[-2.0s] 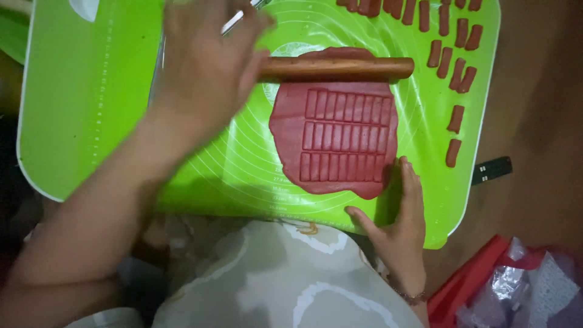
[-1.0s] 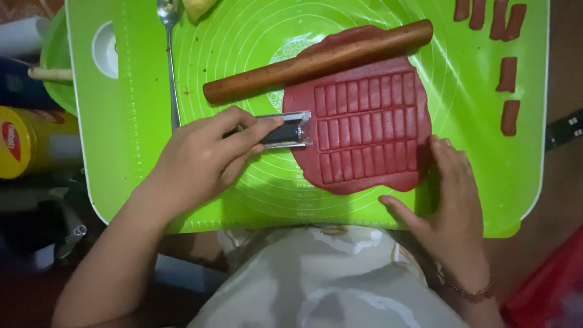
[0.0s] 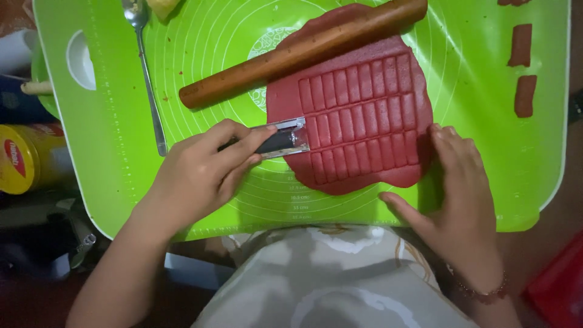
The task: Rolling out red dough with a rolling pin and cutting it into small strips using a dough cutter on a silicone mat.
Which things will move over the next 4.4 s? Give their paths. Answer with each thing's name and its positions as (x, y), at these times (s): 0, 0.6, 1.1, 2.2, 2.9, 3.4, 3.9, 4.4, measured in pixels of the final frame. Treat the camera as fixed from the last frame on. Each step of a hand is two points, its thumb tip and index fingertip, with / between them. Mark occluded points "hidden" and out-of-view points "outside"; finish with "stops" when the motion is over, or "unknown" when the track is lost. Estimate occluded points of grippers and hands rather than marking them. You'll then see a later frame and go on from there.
dough cutter with dark handle: (269, 140) (237, 124) (254, 108) (247, 104) (285, 181) (286, 180) (260, 176) (151, 31)
left hand: (254, 155)/(271, 130) (222, 134)/(238, 96) (236, 114)/(260, 83) (222, 109)/(238, 73) (261, 194)/(284, 168) (266, 193)/(287, 165) (231, 188)/(246, 154) (132, 52)/outside
right hand: (384, 199)/(433, 130) (387, 203)/(435, 133) (383, 204)/(429, 133) (382, 209)/(426, 140) (387, 204)/(430, 134) (388, 201)/(431, 133) (390, 204)/(437, 135) (383, 201)/(427, 148)

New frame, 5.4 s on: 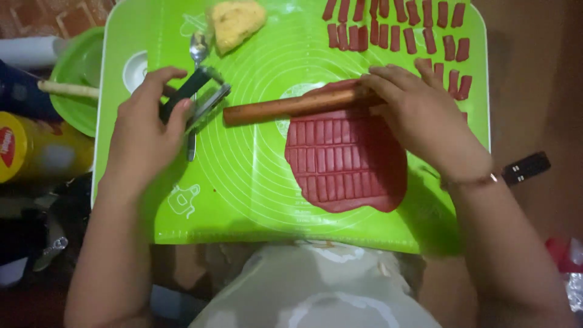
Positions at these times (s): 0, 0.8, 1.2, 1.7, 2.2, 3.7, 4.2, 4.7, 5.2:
dough cutter with dark handle: (193, 98) (203, 117) (356, 99) (353, 99) (358, 99) (202, 94) (193, 97) stops
wooden rolling pin: (308, 103) (361, 7) (548, 87) (496, 134) (473, 140) (245, 193) (214, 134) (206, 129) (206, 129)
left hand: (184, 103)/(183, 75) (197, 119)/(200, 91) (352, 98)/(363, 86) (352, 99)/(364, 85) (356, 98)/(367, 86) (193, 125)/(206, 91) (225, 145)/(220, 131) (323, 87)/(334, 77) (336, 86)/(335, 83)
right hand: (377, 110)/(363, 87) (430, 39)/(403, 24) (564, 157)/(572, 126) (522, 227)/(524, 203) (505, 227)/(504, 204) (303, 173)/(284, 162) (346, 67)/(324, 64) (357, 87)/(342, 82) (352, 79)/(345, 79)

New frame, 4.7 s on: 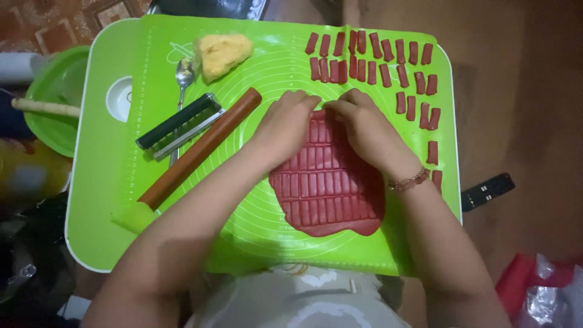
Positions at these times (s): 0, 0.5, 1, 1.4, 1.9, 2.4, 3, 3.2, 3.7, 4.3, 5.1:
bunch of red dough scraps: (321, 109) (327, 114) (361, 86) (300, 177) (225, 178) (228, 176) (227, 192) (229, 195) (234, 201) (228, 203) (234, 209)
long red dough edge trimming: hidden hidden hidden hidden (371, 163) (363, 137) (385, 146) (389, 164) (378, 167) (380, 185) (377, 214)
left hand: (308, 117)/(318, 108) (320, 118)/(319, 115) (350, 84)/(356, 76) (271, 151)/(306, 153) (240, 176)/(255, 152) (237, 179)/(256, 156) (236, 196)/(255, 172) (240, 198)/(257, 173) (240, 204)/(259, 180) (233, 208)/(251, 185) (242, 212)/(258, 195)
right hand: (339, 118)/(326, 113) (335, 112)/(329, 111) (370, 88)/(363, 77) (362, 198)/(349, 157) (389, 156)/(383, 146) (360, 142)/(360, 133) (397, 142)/(387, 129) (397, 160)/(389, 148) (376, 161)/(373, 153) (386, 181)/(379, 170) (378, 220)/(380, 203)

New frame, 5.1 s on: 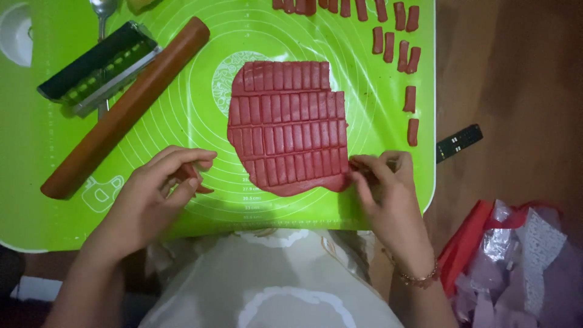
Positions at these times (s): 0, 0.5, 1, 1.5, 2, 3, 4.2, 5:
bunch of red dough scraps: (188, 177) (196, 182) (200, 185) (251, 222) (125, 180) hidden hidden (189, 141)
long red dough edge trimming: (352, 173) (350, 192) (325, 196) hidden hidden hidden hidden hidden
small red dough strip: hidden hidden hidden (344, 159) (344, 159) (352, 162) (405, 84) (403, 91)
left hand: (198, 179)/(215, 158) (204, 183)/(223, 164) (209, 190)/(228, 169) (254, 205)/(274, 179) (156, 184)/(172, 157) (200, 132)/(197, 101) (198, 135)/(198, 107) (199, 135)/(197, 106)
right hand: (352, 179)/(354, 161) (335, 200)/(353, 177) (323, 212)/(327, 186) (244, 255)/(235, 198) (343, 194)/(341, 175) (358, 172)/(359, 163) (409, 97)/(418, 82) (355, 170)/(351, 156)

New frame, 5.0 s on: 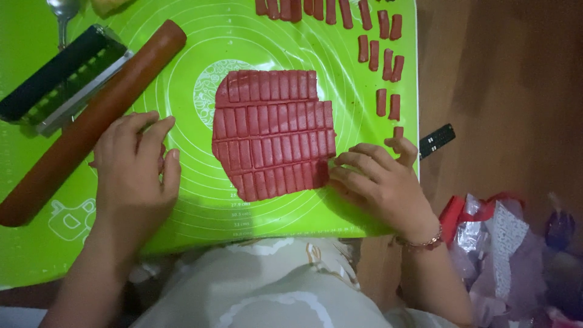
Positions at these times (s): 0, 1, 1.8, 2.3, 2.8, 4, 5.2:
small red dough strip: (324, 172) (388, 129) (386, 138) stops
small red dough strip: (331, 142) (331, 142) (331, 142) (331, 142) (336, 136) hidden (371, 98)
small red dough strip: (328, 115) (328, 115) (328, 115) (328, 115) (328, 115) (330, 114) (373, 138)
right hand: (338, 182)/(334, 169) (398, 134)/(409, 130) (365, 168)/(374, 158) (333, 150)/(338, 139) (348, 144)/(343, 130) (333, 115)/(326, 96) (383, 136)/(374, 127)

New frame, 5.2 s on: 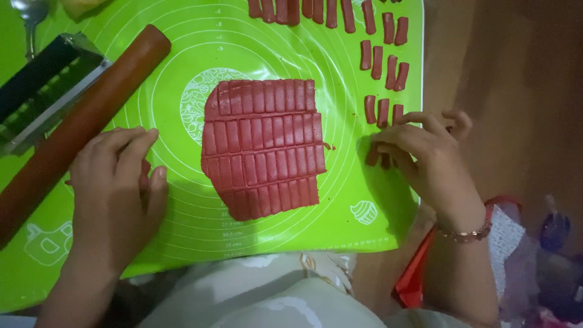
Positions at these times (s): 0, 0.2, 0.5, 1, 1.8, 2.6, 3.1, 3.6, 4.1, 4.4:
bunch of red dough scraps: (144, 173) (138, 175) (126, 180) (125, 164) stops
small red dough strip: (317, 128) (317, 128) (317, 128) (317, 128) (317, 131) (364, 170) (370, 156) (365, 137) (365, 138) (361, 97)
left hand: (159, 173)/(152, 132) (161, 173)/(155, 138) (114, 189)/(114, 169) (151, 207)/(164, 191) (142, 205)/(154, 183) (148, 203)/(155, 182) (143, 200)/(154, 183) (146, 199)/(156, 183) stops
right hand: (383, 152)/(375, 142) (385, 149)/(384, 134) (416, 145)/(414, 142) (369, 141)/(363, 117) (322, 130)/(319, 126) (382, 175)/(392, 145) (375, 163)/(376, 137) (365, 149)/(371, 124) (370, 139)/(372, 126) (373, 101)/(367, 64)

